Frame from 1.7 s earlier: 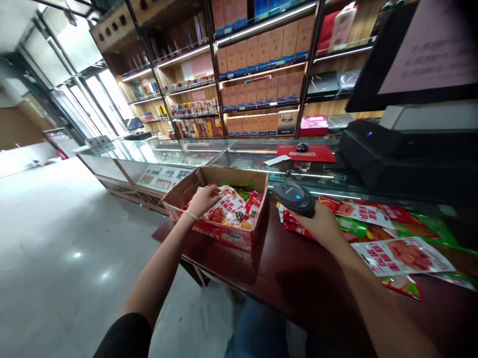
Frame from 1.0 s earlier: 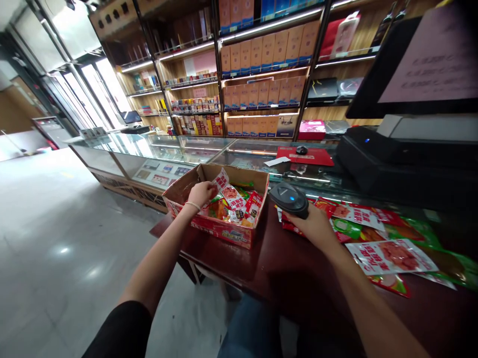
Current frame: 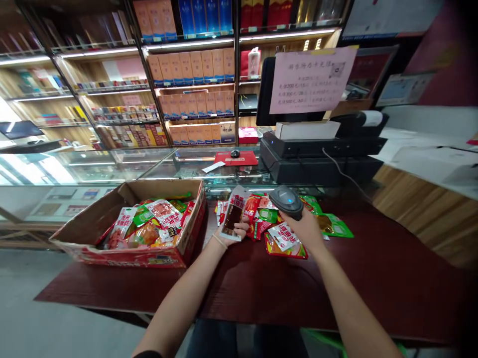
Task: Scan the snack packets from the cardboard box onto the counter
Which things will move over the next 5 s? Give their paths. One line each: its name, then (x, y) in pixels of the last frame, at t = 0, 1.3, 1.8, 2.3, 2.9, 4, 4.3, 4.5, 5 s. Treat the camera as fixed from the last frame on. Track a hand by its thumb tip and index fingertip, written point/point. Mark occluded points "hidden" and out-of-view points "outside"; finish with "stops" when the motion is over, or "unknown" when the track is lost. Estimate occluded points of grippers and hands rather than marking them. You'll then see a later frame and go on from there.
black handheld barcode scanner: (287, 202) (268, 221) (299, 203) (358, 204) (339, 200) (206, 188) (212, 189) (218, 189) (251, 188)
white and red snack packet: (234, 214) (227, 207) (235, 202) (309, 226) (307, 222) stops
white and red snack packet: (164, 212) (164, 212) (164, 212) (164, 212) (164, 212) (164, 212) (164, 212) (158, 212) (187, 173)
left hand: (239, 212)/(241, 215) (236, 211)/(230, 209) (239, 211)/(236, 210) (303, 236)/(305, 234) (293, 228)/(301, 219) (159, 218)/(169, 213) (163, 220)/(170, 209) (159, 215)/(160, 211) (179, 179)/(170, 182)
right hand: (280, 212)/(283, 209) (269, 232)/(268, 218) (294, 212)/(297, 207) (347, 210)/(351, 212) (328, 207)/(329, 210) (200, 201)/(206, 198) (206, 201)/(212, 199) (213, 202)/(217, 199) (244, 201)/(249, 201)

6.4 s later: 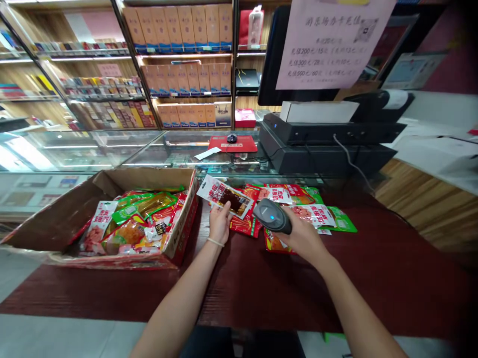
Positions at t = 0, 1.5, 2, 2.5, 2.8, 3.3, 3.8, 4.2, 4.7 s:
black handheld barcode scanner: (272, 216) (302, 198) (207, 183) (146, 194) (148, 194) (187, 185) (297, 189) (288, 203) (280, 214)
white and red snack packet: (225, 196) (257, 206) stops
white and red snack packet: (99, 225) (99, 225) (105, 219) (110, 214) (120, 211) (131, 181) (227, 178) (228, 198) (226, 199)
left hand: (232, 202)/(228, 200) (251, 216)/(255, 201) (117, 201)/(120, 193) (99, 227)/(94, 224) (103, 237)/(107, 229) (98, 186)/(110, 180) (229, 185)/(221, 177) (235, 202)/(231, 202) (235, 202)/(230, 201)
right hand: (275, 229)/(275, 211) (290, 211)/(291, 210) (200, 200)/(207, 193) (147, 208)/(152, 196) (148, 208)/(153, 198) (185, 201)/(191, 190) (290, 203)/(296, 193) (288, 215)/(291, 200) (280, 226)/(280, 210)

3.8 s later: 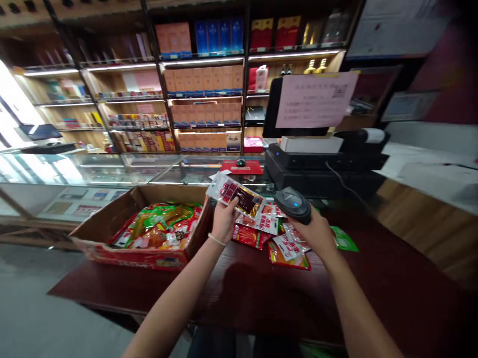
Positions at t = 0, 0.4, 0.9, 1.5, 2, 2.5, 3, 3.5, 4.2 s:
black handheld barcode scanner: (293, 205) (289, 218) (282, 228) (295, 222) (297, 215) (256, 205) (231, 207) (232, 208) (280, 206)
white and red snack packet: (236, 196) (238, 214) (237, 215) (247, 219) (247, 216) (241, 215) stops
long red snack packet: hidden hidden hidden hidden hidden hidden (194, 216) (193, 211) (223, 200)
left hand: (239, 198)/(233, 193) (243, 215)/(239, 216) (243, 216)/(238, 215) (253, 229)/(254, 219) (258, 230)/(256, 217) (210, 213)/(211, 203) (194, 220)/(188, 219) (194, 210)/(188, 209) (220, 186)/(230, 192)
right hand: (288, 216)/(293, 208) (288, 229)/(291, 216) (282, 239)/(282, 225) (292, 232)/(295, 221) (292, 225)/(295, 217) (248, 217)/(253, 212) (225, 218)/(231, 214) (226, 218)/(231, 214) (273, 215)/(279, 210)

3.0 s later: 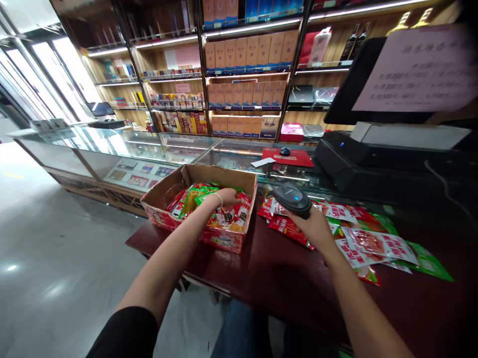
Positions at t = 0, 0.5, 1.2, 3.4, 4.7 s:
black handheld barcode scanner: (292, 199) (293, 201) (356, 207) outside (291, 194)
long red snack packet: (243, 202) (243, 197) (289, 191) (450, 281) (438, 268)
left hand: (243, 206)/(237, 204) (243, 195)/(238, 194) (293, 175)/(298, 183) (453, 299)/(464, 295) (217, 188)/(219, 185)
right hand: (286, 211)/(288, 207) (287, 211)/(288, 206) (347, 217)/(349, 212) outside (287, 206)/(287, 199)

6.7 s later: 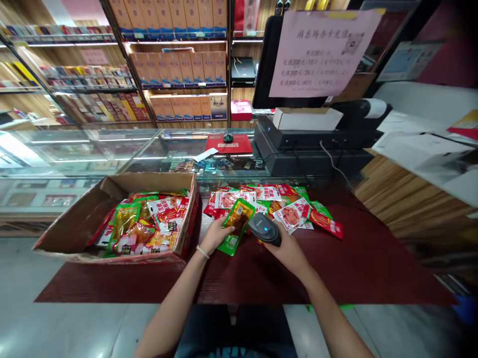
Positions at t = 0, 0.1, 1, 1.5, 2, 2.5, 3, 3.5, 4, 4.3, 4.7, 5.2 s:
black handheld barcode scanner: (264, 229) (264, 230) (374, 243) (354, 228) (253, 202) (204, 203) (208, 206) (230, 199) (273, 192) (260, 204) (251, 212) (261, 203)
green-edged snack packet: (235, 226) (234, 226) (316, 233) (310, 235) stops
small white and pink snack packet: hidden hidden hidden hidden hidden (166, 214) (171, 208) (180, 193) (232, 211) (225, 203) (225, 204) (231, 211)
left hand: (236, 228)/(237, 222) (233, 227)/(234, 223) (313, 244)/(321, 234) (302, 233)/(306, 224) (198, 205)/(202, 198) (159, 225)/(164, 218) (168, 215)/(165, 216) (181, 196)/(184, 197) (236, 211)/(241, 206) (231, 209)/(231, 206) (226, 209)/(224, 207) (228, 218)/(233, 211)
right hand: (264, 241)/(266, 222) (265, 242)/(265, 225) (360, 246)/(361, 256) (340, 235)/(341, 243) (247, 215)/(248, 207) (200, 215)/(203, 205) (205, 217)/(208, 208) (226, 211)/(229, 199) (270, 203)/(275, 195) (259, 214)/(263, 204) (252, 225)/(254, 212) (257, 214)/(264, 206)

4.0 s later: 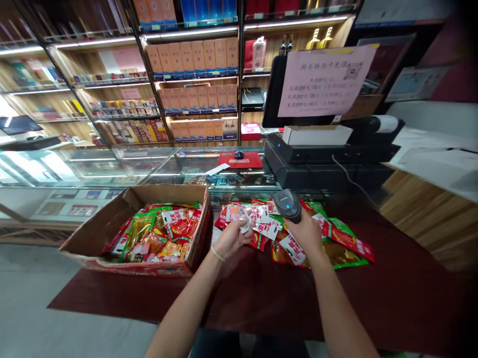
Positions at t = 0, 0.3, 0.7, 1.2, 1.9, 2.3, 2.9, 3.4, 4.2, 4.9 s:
black handheld barcode scanner: (287, 205) (273, 218) (263, 226) (274, 216) (267, 215) (223, 196) (196, 215) (237, 194) (270, 221) (280, 216)
small white and pink snack packet: (244, 222) (236, 215) (237, 217) (243, 225) (246, 236) stops
green-edged snack packet: (139, 231) (139, 231) (139, 231) (139, 231) (139, 231) (139, 231) (147, 221) (159, 199) (227, 238) (234, 238)
left hand: (249, 222)/(253, 217) (243, 221)/(242, 219) (238, 221)/(236, 220) (239, 232)/(245, 224) (240, 226)/(246, 216) (163, 216)/(167, 207) (145, 234)/(140, 226) (148, 189)/(151, 188) (239, 223)/(241, 225) (245, 221)/(248, 225)
right hand: (283, 216)/(289, 209) (272, 228)/(276, 218) (265, 239)/(266, 225) (271, 227)/(277, 220) (260, 224)/(263, 211) (221, 211)/(223, 202) (197, 227)/(195, 217) (235, 210)/(237, 201) (268, 233)/(268, 216) (276, 226)/(276, 214)

